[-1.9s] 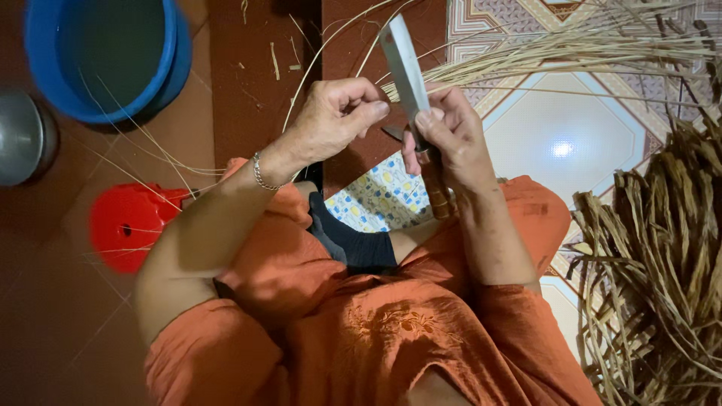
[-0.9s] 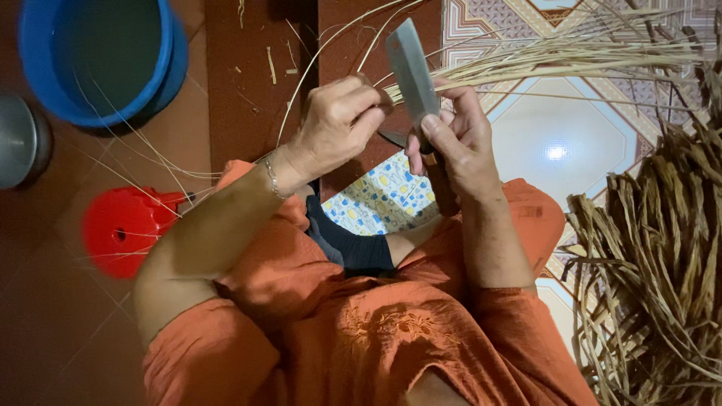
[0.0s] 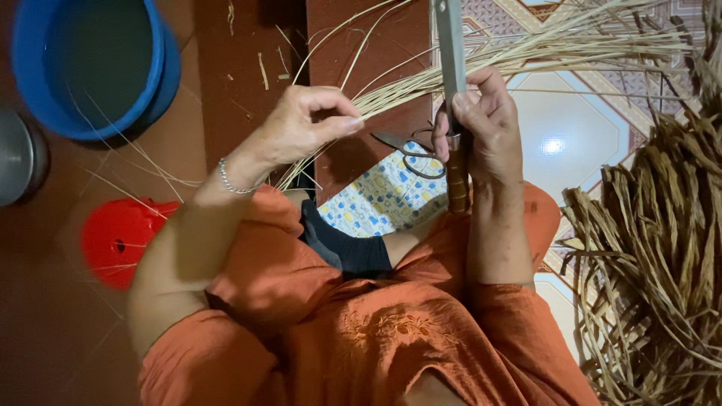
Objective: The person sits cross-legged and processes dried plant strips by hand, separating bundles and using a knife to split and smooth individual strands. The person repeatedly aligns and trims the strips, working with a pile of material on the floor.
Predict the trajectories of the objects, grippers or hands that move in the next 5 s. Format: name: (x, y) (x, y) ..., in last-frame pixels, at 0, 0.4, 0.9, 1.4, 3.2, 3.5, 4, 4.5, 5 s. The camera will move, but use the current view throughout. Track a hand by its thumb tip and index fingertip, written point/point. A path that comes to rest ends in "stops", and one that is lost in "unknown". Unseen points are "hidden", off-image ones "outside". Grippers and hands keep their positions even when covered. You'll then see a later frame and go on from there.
wooden-handled knife: (455, 104) (478, 99) (521, 98) (555, 102) (640, 139) (639, 132) (564, 97) (418, 114) (445, 102)
thin pale plant strip: (496, 70) (499, 68) (461, 71) (446, 76) hidden hidden hidden hidden hidden
thin pale plant strip: hidden hidden hidden hidden hidden hidden (470, 20) (501, 43) (512, 48)
left hand: (357, 126)/(359, 123) (330, 123)/(331, 119) (291, 113)/(290, 108) (250, 105)/(251, 99) (391, 35)/(404, 23) (387, 77)/(395, 63) (412, 65)/(415, 58) (384, 100)/(377, 100) (384, 108)/(384, 100)
right hand: (459, 95)/(462, 84) (482, 86)/(487, 77) (532, 75)/(537, 73) (571, 79)/(577, 72) (711, 106)/(694, 101) (695, 97)/(707, 70) (576, 71)/(574, 37) (418, 113)/(414, 83) (447, 97)/(452, 80)

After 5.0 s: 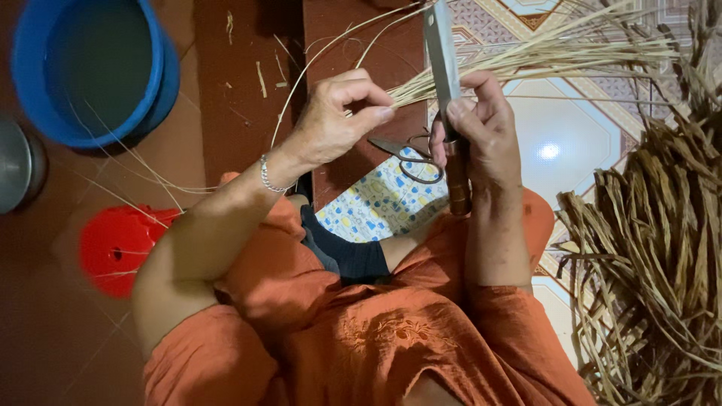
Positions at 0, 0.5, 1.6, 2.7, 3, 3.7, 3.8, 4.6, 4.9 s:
wooden-handled knife: (449, 107) (424, 119) (501, 100) (528, 98) (581, 109) (629, 133) (646, 135) (418, 119) (463, 101)
thin pale plant strip: (513, 56) (515, 69) (507, 76) (517, 74) (518, 76) (437, 80) (432, 49) (511, 60) (509, 65)
left hand: (389, 114)/(389, 106) (380, 108)/(388, 110) (358, 125)/(361, 122) (344, 108)/(349, 108) (330, 105)/(335, 103) (302, 86)/(307, 84) (296, 76)/(302, 74) (375, 110)/(374, 115) (362, 113)/(369, 113)
right hand: (451, 103)/(455, 86) (422, 117)/(420, 90) (508, 84)/(512, 79) (541, 80)/(547, 72) (601, 87)/(609, 79) (670, 103)/(672, 96) (696, 102)/(696, 93) (419, 111)/(417, 95) (469, 94)/(468, 84)

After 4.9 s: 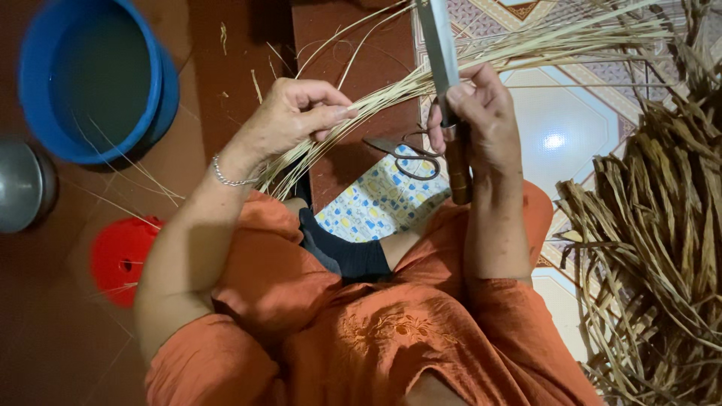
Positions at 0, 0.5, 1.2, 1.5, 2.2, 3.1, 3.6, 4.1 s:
wooden-handled knife: (448, 96) (518, 89) (602, 112) (633, 128) (624, 124) (609, 107) (611, 106) (588, 97)
thin pale plant strip: (491, 56) (488, 59) (475, 75) (366, 11) hidden hidden hidden hidden
thin pale plant strip: hidden hidden hidden hidden hidden (387, 33) (399, 40) (418, 29)
left hand: (348, 114)/(355, 114) (308, 96)/(314, 95) (270, 88)/(277, 83) (291, 63)/(295, 56) (374, 53)/(384, 49) (373, 47)/(381, 41) (396, 89)/(393, 83) (400, 70)/(401, 71)
right hand: (453, 88)/(452, 78) (527, 71)/(530, 63) (628, 88)/(632, 83) (688, 96)/(694, 78) (673, 94)/(657, 99) (650, 72)/(653, 52) (650, 73)/(651, 57) (619, 54)/(628, 26)

